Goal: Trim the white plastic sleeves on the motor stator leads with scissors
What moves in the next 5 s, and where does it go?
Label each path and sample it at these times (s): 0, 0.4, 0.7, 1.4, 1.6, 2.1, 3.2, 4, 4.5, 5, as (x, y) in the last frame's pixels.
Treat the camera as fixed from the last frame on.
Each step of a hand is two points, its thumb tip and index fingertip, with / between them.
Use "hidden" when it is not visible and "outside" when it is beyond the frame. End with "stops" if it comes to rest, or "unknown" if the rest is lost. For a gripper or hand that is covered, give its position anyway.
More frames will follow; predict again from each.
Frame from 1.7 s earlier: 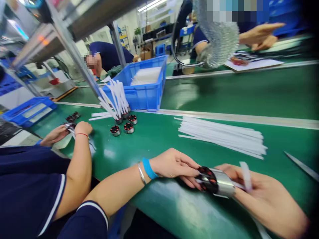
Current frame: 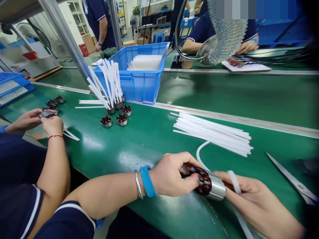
steel motor stator with white sleeves: (210, 185) (212, 185) (212, 185) (200, 173) (199, 177) (206, 173) (208, 185) (213, 195) (206, 192) (196, 176)
bunch of white plastic sleeves: (212, 138) (212, 138) (212, 138) (212, 138) (212, 138) (212, 138) (212, 138) (212, 138) (212, 138) (213, 160)
white plastic sleeve: (238, 202) (244, 201) (246, 204) (293, 199) (312, 186) (262, 166) (245, 165) (214, 162) hidden hidden
left hand: (198, 177)/(205, 169) (199, 180)/(203, 170) (198, 182)/(202, 167) (211, 175)/(201, 167) (212, 179)/(204, 170) (216, 180)/(205, 165) (196, 182)/(199, 178) (201, 194)/(206, 185) (212, 200)/(208, 186) (204, 185)/(199, 170)
right hand: (211, 186)/(209, 189) (217, 187)/(226, 200) (217, 186)/(230, 206) outside/(278, 192) (238, 185)/(231, 190) (216, 176)/(218, 180) (210, 183)/(213, 191) (218, 195)/(228, 201) (204, 141)/(200, 128) (189, 139)/(195, 136)

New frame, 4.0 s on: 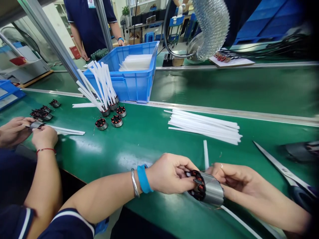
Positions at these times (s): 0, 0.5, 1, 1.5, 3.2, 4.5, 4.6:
steel motor stator with white sleeves: (206, 188) (200, 185) (190, 171) (185, 161) (201, 172) (184, 154) (179, 151)
bunch of white plastic sleeves: (204, 131) (204, 131) (206, 154) (229, 166) hidden (265, 196) (270, 199)
left hand: (195, 188)/(200, 179) (205, 193)/(201, 179) (197, 179)/(193, 164) (200, 165)/(187, 155) (200, 175)/(192, 165) (191, 155)/(186, 149) (189, 154)/(184, 146)
right hand: (211, 187)/(220, 192) (196, 135)/(192, 124) (183, 135)/(188, 132) (202, 140)/(199, 144) unknown

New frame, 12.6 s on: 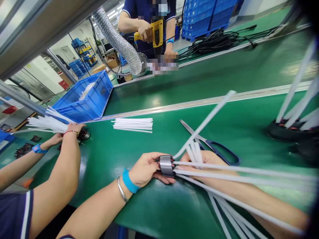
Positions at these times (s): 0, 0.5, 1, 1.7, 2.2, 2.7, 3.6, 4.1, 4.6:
steel motor stator with white sleeves: (167, 166) (180, 168) (181, 173) (187, 178) (185, 180) (149, 158) (237, 137) hidden hidden
bunch of white plastic sleeves: (212, 189) (200, 185) (198, 189) (204, 197) (203, 200) (226, 192) (282, 172) (171, 141) (131, 129)
left hand: (168, 168)/(173, 159) (177, 173)/(176, 156) (171, 176)/(169, 171) (167, 179)/(175, 178) (167, 184)/(173, 175) (156, 163)/(163, 161) (180, 178)/(175, 167) unknown
right hand: (179, 172)/(191, 174) (179, 167)/(180, 164) (178, 181)/(178, 172) (182, 179)/(187, 177) (179, 177)/(188, 176) unknown

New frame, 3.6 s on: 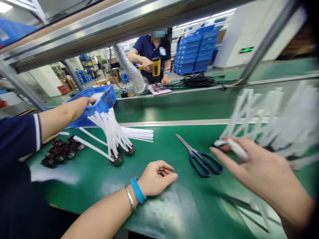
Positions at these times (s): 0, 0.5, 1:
bunch of white plastic sleeves: (249, 169) (173, 147) (137, 136)

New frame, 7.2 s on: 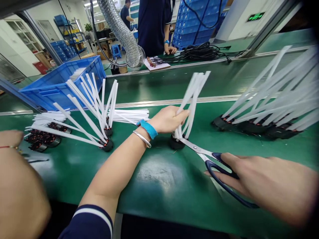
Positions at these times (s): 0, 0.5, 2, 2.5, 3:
blue-handled scissors: (203, 153) (217, 158) (204, 141) (208, 137) (280, 139)
dark motor stator with white sleeves: (177, 142) (179, 141) (178, 140) (179, 138) (178, 136)
bundle of white sleeve ends: (189, 103) (204, 104) (184, 101) (177, 93) (193, 123)
left hand: (191, 111)/(181, 124) (203, 130)/(182, 126) (191, 119)/(176, 124) (180, 108)/(173, 116) (190, 146)/(174, 137)
right hand: (212, 169)/(230, 172) (219, 176)/(240, 173) (209, 153)/(224, 149) (210, 151)/(231, 145) (262, 155)/(245, 151)

